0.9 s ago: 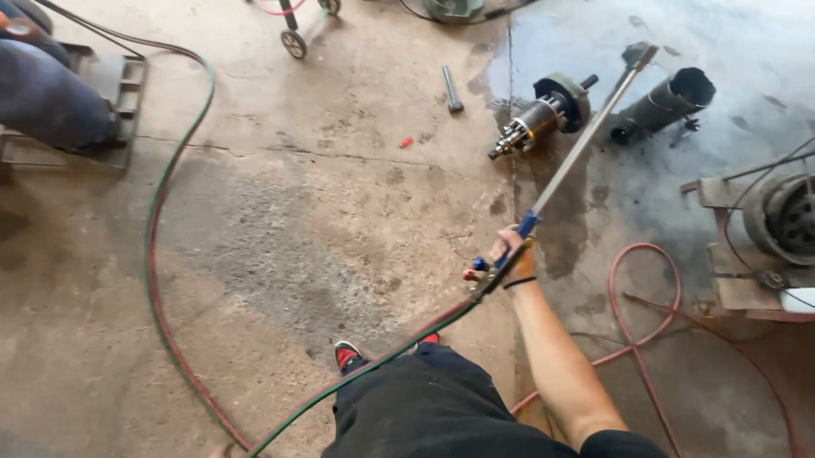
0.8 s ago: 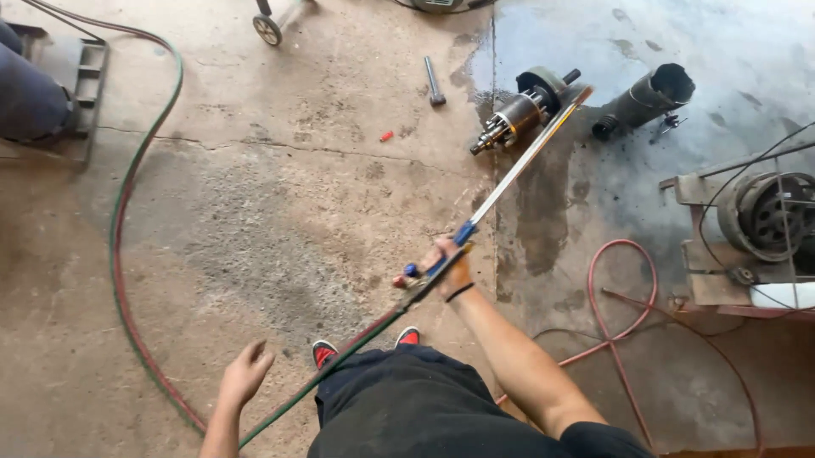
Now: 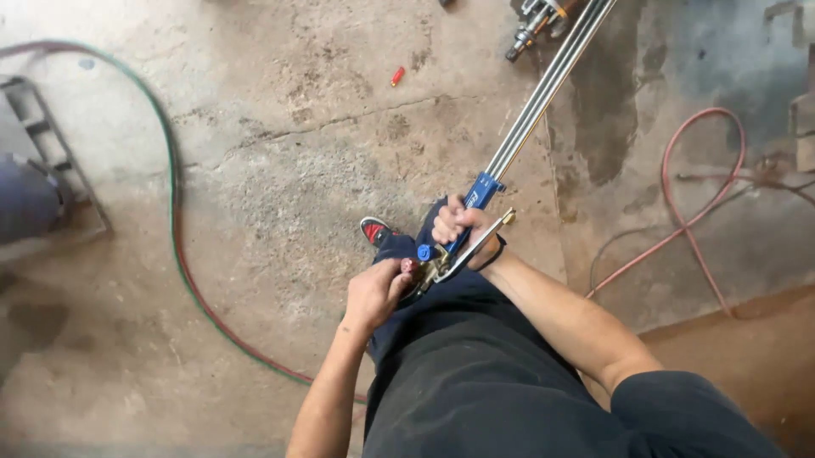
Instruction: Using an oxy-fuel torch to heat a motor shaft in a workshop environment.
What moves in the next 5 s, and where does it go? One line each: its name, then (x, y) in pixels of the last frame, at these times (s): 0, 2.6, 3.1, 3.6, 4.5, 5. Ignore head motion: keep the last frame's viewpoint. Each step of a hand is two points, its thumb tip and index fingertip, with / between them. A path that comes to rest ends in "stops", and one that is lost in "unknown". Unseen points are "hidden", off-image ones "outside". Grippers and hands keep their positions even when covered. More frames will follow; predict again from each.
oxy-fuel torch with blue handle: (488, 182) hidden (314, 15) (320, 9) (446, 123) (502, 267)
small red lighter: (397, 76) outside (367, 59) (311, 170) hidden hidden
right hand: (453, 219)/(461, 212) outside outside (295, 149)/(293, 150) (423, 136)/(400, 133) (483, 275)/(455, 251)

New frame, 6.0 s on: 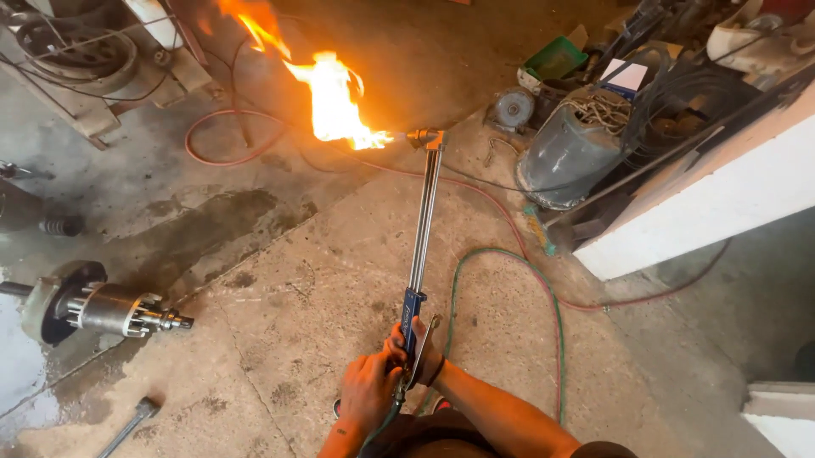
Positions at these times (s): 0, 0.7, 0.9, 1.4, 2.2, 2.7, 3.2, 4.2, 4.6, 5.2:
oxy-fuel torch with blue handle: (414, 295) (468, 311) (471, 313) (471, 313) (474, 312) (473, 310) (474, 313) (458, 339) (442, 343) (348, 366)
left hand: (400, 368)/(392, 362) (458, 387)/(447, 381) (459, 388)/(447, 382) (457, 385)/(443, 383) (461, 383)/(446, 382) (458, 382)/(445, 380) (457, 383)/(444, 383) (455, 413)/(438, 418) (442, 422)/(423, 422) (356, 457)/(323, 438)
right hand: (417, 319)/(404, 346) (479, 335)/(465, 364) (481, 339)/(467, 366) (481, 337)/(468, 366) (482, 337)/(469, 365) (481, 336)/(467, 363) (483, 339)/(469, 367) (466, 359)/(457, 392) (447, 358)/(437, 391) (357, 382)/(349, 419)

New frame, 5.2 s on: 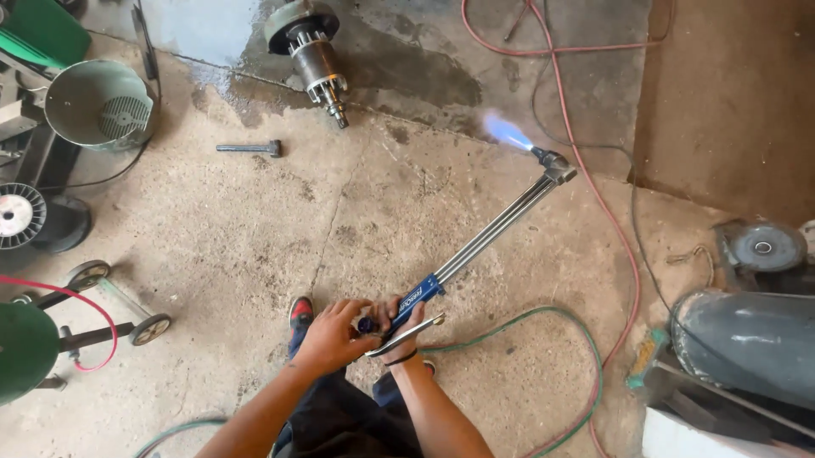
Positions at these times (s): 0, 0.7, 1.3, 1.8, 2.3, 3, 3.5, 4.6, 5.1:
oxy-fuel torch with blue handle: (433, 282) (285, 159) (257, 107) (257, 98) (250, 88) stops
left hand: (376, 345)/(368, 306) (215, 228)/(217, 224) (190, 141)/(195, 145) (202, 129)/(201, 125) (195, 121)/(194, 119) (201, 123)/(202, 114) stops
right hand: (426, 300)/(393, 314) (268, 163)/(238, 178) (231, 94)/(229, 101) (234, 96)/(235, 102) (228, 86)/(229, 93) stops

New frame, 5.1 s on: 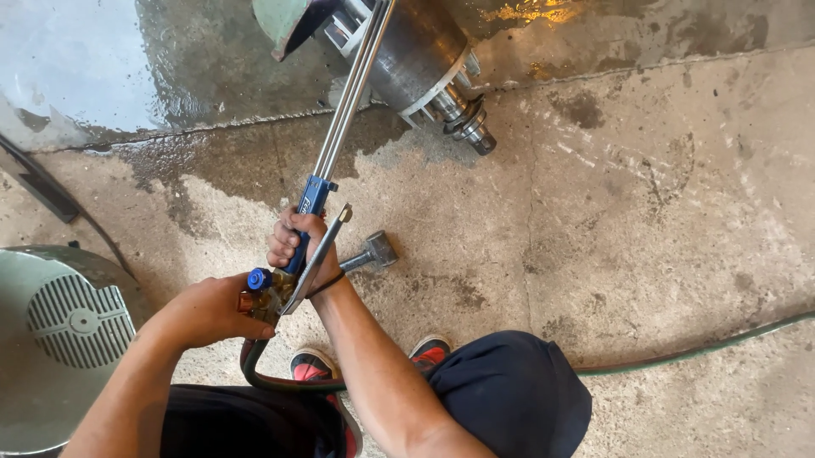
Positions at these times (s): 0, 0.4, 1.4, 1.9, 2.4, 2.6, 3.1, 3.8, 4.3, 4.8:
oxy-fuel torch with blue handle: (318, 183) (322, 183) (336, 180) (323, 182) stops
right hand: (290, 217)/(295, 226) (293, 217)/(297, 226) (308, 215)/(310, 223) (298, 220)/(302, 227) stops

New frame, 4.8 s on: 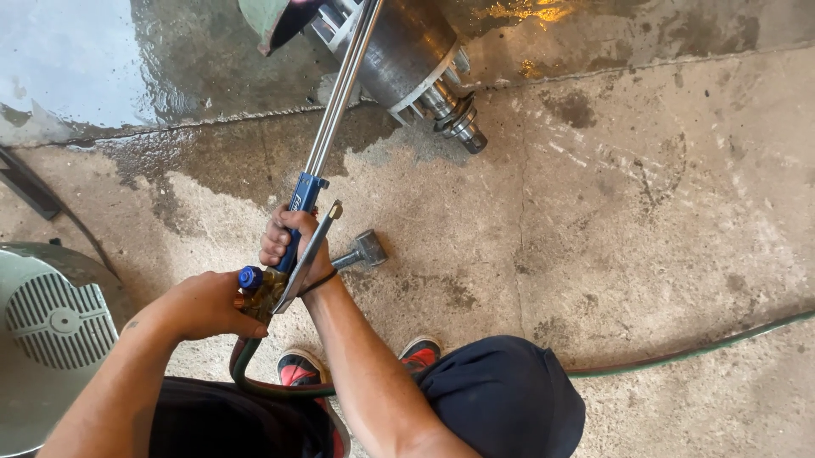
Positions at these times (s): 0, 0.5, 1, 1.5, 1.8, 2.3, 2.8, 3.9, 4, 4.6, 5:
oxy-fuel torch with blue handle: (309, 179) (311, 179) (317, 177) (366, 172) (341, 175) (320, 177) stops
left hand: (274, 338)/(251, 303) (274, 339)/(251, 303) (280, 339)/(255, 302) (305, 326)/(277, 289) (291, 336)/(269, 304) (275, 337)/(259, 313) stops
right hand: (281, 215)/(286, 223) (283, 214)/(287, 223) (289, 214)/(293, 222) (334, 207)/(337, 216) (310, 216)/(316, 226) (289, 216)/(296, 226) (290, 215)/(297, 223) (283, 214)/(288, 218) stops

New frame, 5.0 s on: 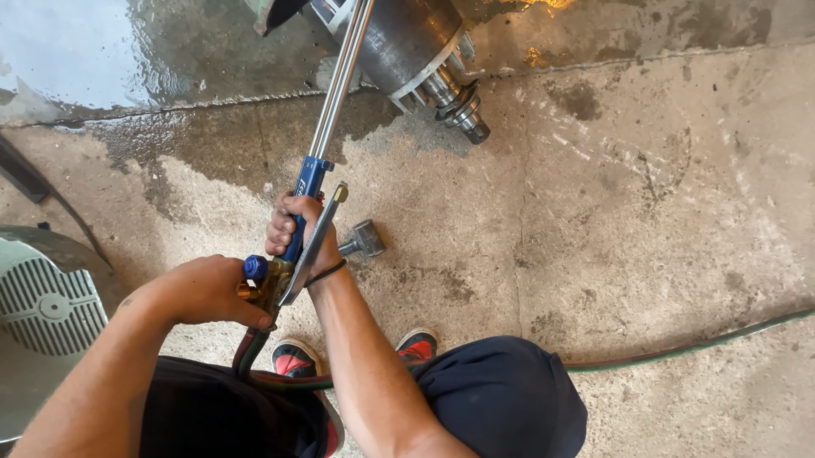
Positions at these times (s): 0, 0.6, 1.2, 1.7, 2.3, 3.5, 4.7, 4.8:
oxy-fuel torch with blue handle: (315, 163) (315, 162) (317, 162) (322, 161) (317, 162) (322, 161) (375, 124) (393, 112)
left hand: (269, 326)/(255, 308) (269, 326)/(246, 306) (273, 327)/(249, 305) (274, 325)/(248, 303) (273, 326)/(246, 304) (274, 323)/(242, 302) (321, 286)/(301, 254) (336, 270)/(319, 238)
right hand: (282, 201)/(289, 207) (281, 202)/(288, 208) (285, 201)/(291, 209) (288, 197)/(294, 207) (286, 199)/(292, 208) (289, 199)/(295, 210) (343, 160)/(348, 172) (360, 145)/(363, 157)

